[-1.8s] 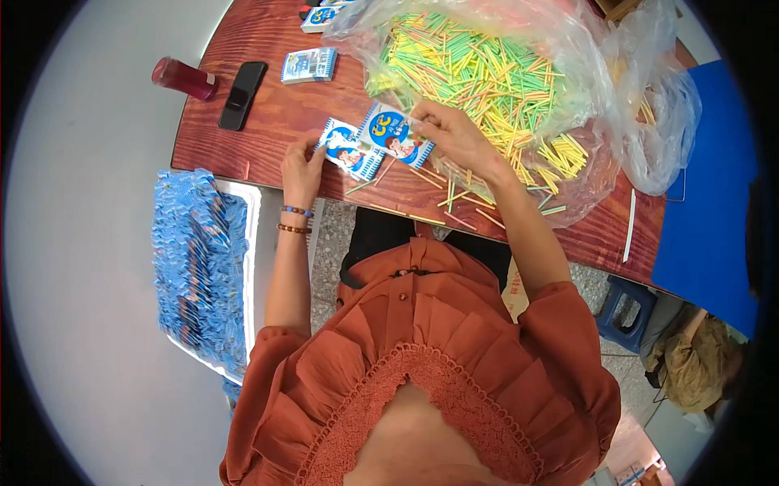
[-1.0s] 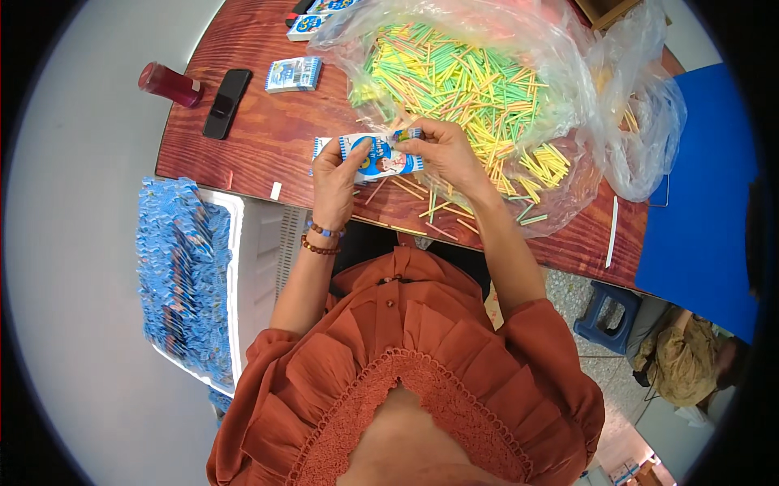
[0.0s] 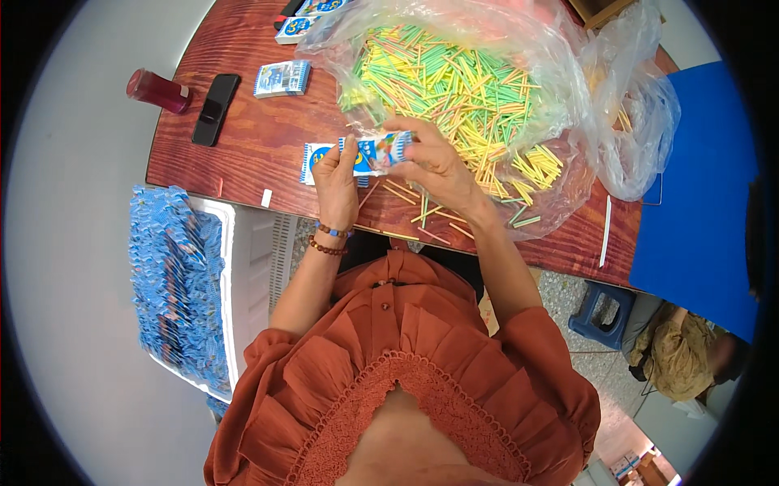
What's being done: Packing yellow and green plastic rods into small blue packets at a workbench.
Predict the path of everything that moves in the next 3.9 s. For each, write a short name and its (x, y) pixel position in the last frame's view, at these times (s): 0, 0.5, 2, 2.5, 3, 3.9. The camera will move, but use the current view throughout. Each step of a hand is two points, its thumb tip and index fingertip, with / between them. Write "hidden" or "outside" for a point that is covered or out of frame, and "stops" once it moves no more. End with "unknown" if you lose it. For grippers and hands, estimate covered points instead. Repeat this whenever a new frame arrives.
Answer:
small blue packet: (375, 152) (357, 152) (380, 122) (353, 116) (363, 121) (302, 113)
left hand: (344, 138)/(356, 153) (325, 143)/(339, 155) (352, 115)/(372, 108) (322, 118)/(345, 112) (332, 119)/(352, 114) (284, 125)/(299, 107)
right hand: (395, 168)/(389, 157) (389, 76)/(398, 70) (421, 93)/(408, 76) (423, 93)/(432, 90) (442, 73)/(443, 73) (314, 102)/(310, 89)

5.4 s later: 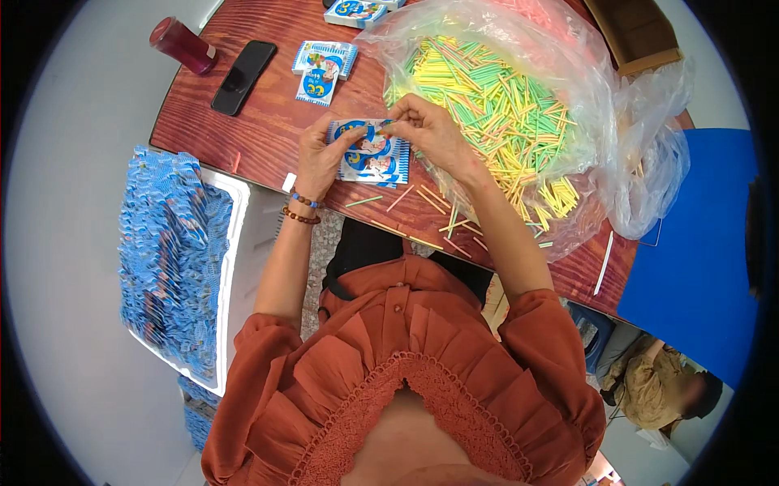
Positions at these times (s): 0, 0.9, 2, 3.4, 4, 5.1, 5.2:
small blue packet: (365, 136) (406, 152) (380, 149) (430, 119) (440, 123) (445, 103) (435, 91)
bunch of yellow and green rods: hidden hidden hidden (524, 97) (500, 114) hidden hidden
left hand: (359, 132)/(355, 131) (380, 136)/(384, 139) (350, 135)/(364, 139) (393, 112)/(410, 119) (404, 110)/(421, 112) (413, 91)/(433, 87) (403, 86)/(423, 78)
right hand: (389, 126)/(390, 129) (418, 143)/(420, 154) (459, 111)/(472, 110) (536, 87)/(525, 79) (507, 106)/(497, 100) (487, 77)/(474, 49) (507, 66)/(497, 37)

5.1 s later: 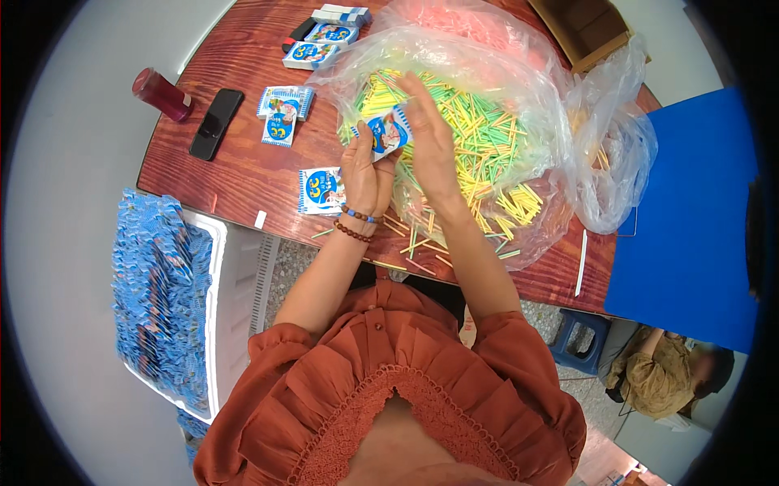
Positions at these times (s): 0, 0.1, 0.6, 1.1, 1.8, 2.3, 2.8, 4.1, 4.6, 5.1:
small blue packet: (385, 132) (375, 123) (293, 126) (276, 128) stops
small blue packet: (325, 191) (325, 191) (325, 191) (325, 191) (325, 175) (348, 175) (362, 177) (367, 182) stops
left hand: (360, 125)/(379, 119) (351, 121)/(370, 112) (284, 138)/(294, 128) (322, 178)/(304, 168) (319, 175)/(312, 170) (336, 164)/(339, 162) (333, 165)/(345, 173) (339, 171)/(347, 168) stops
right hand: (414, 102)/(407, 78) (430, 88)/(426, 62) (317, 115)/(314, 114) (308, 112)/(313, 110) (339, 165)/(343, 165) (365, 172)/(362, 167) (391, 176)/(392, 161) (372, 207)/(360, 192) (383, 204)/(372, 188) (369, 213)/(373, 200)

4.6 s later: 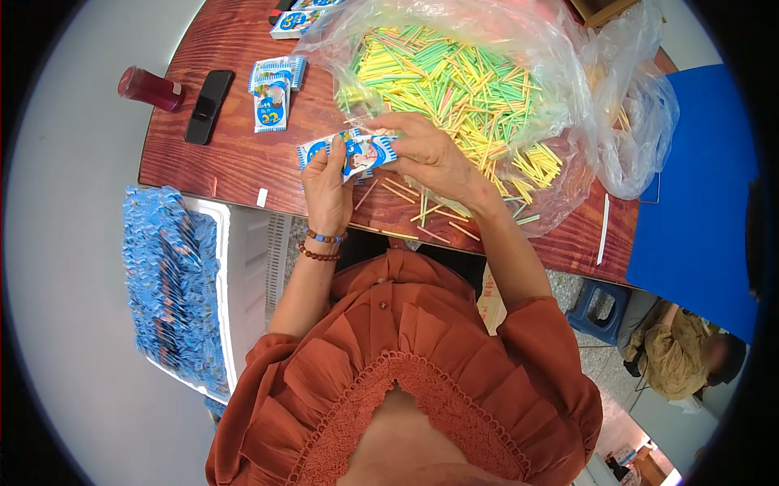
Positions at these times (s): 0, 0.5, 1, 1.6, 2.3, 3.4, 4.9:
small blue packet: (364, 153) (366, 151) (358, 153) (347, 151) (346, 149) (398, 112) (398, 113)
bunch of yellow and green rods: hidden hidden hidden hidden hidden (498, 64) (456, 79)
left hand: (336, 141)/(351, 140) (339, 142)/(346, 138) (331, 141)/(350, 139) (321, 139)/(341, 152) (322, 143)/(338, 145) (371, 100)/(389, 107) (367, 105)/(378, 112)
right hand: (386, 170)/(373, 154) (372, 181)/(376, 166) (373, 163)/(371, 151) (456, 107)/(445, 98) (454, 100)/(442, 89) (504, 50)/(487, 46) (444, 64)/(442, 71)

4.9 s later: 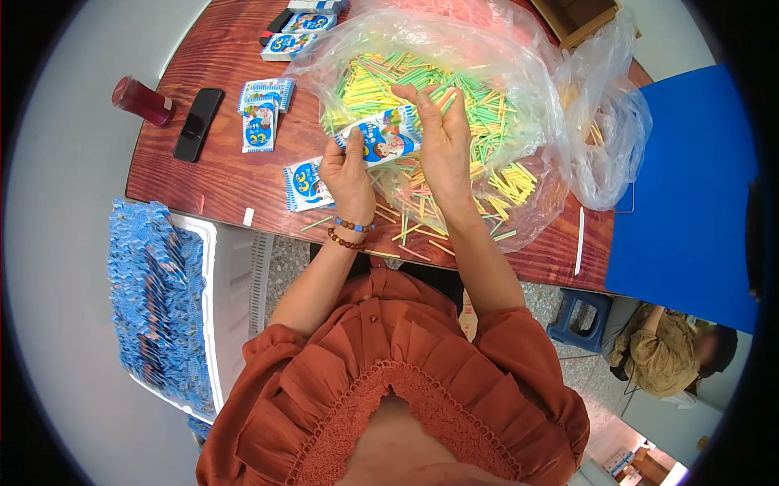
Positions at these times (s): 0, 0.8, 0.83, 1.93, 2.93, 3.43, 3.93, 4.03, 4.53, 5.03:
small blue packet: (381, 137) (379, 127) (378, 126) (265, 135) (255, 131) stops
small blue packet: (310, 183) (310, 183) (310, 183) (310, 183) (308, 164) (343, 156) (358, 162) (354, 156) (345, 157) (333, 156)
bunch of yellow and green rods: (436, 104) (419, 106) (416, 106) hidden hidden hidden hidden hidden hidden hidden
left hand: (352, 129)/(362, 136) (353, 121)/(364, 115) (353, 120)/(365, 114) (243, 156)/(252, 138) (291, 157)/(282, 144) (329, 150)/(333, 146) (333, 153)/(344, 152) (327, 153)/(340, 154) (317, 154)/(331, 157) (310, 157)/(324, 155)
right hand: (425, 91)/(423, 98) (412, 105)/(406, 82) (406, 107)/(403, 83) (275, 117)/(279, 120) (325, 154)/(329, 145) (362, 153)/(361, 152) (380, 149)/(376, 157) (393, 139)/(384, 140) (397, 157)/(388, 149) (422, 89)/(413, 81)

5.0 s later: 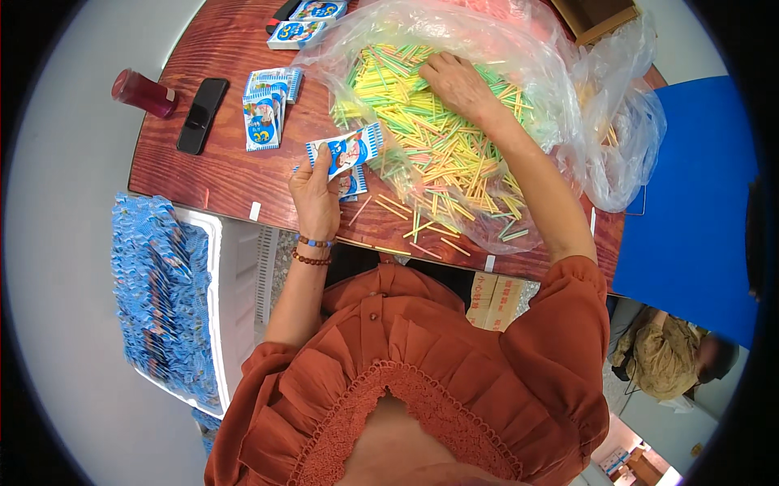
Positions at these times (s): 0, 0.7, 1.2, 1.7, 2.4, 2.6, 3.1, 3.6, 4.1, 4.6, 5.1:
small blue packet: (346, 151) (350, 149) (370, 133) (369, 137) (358, 129) (347, 124) (313, 127) (264, 126) stops
small blue packet: (344, 182) (344, 182) (344, 182) (344, 182) (344, 182) (344, 182) (344, 182) (344, 182) (344, 182) (320, 179) (319, 165)
bunch of yellow and green rods: hidden (449, 68) (453, 94) (429, 112) (388, 111) hidden hidden hidden hidden hidden hidden
left hand: (321, 149)/(335, 147) (329, 149)/(341, 146) (348, 134)/(361, 133) (344, 135)/(358, 136) (332, 131)/(352, 117) (325, 130)/(345, 114) (298, 138)/(314, 121) (243, 159)/(237, 153) (307, 169)/(296, 158) (317, 166)/(305, 166) (313, 158)/(313, 158)
right hand: (437, 80)/(429, 72) (441, 71)/(443, 62) (454, 80)/(440, 81) (442, 97)/(415, 84) (387, 106)/(372, 84) (389, 101)/(368, 68) (396, 70)/(373, 61) (267, 118)/(278, 100) (434, 103)/(443, 98) (347, 157)/(343, 141) (349, 154)/(347, 153)

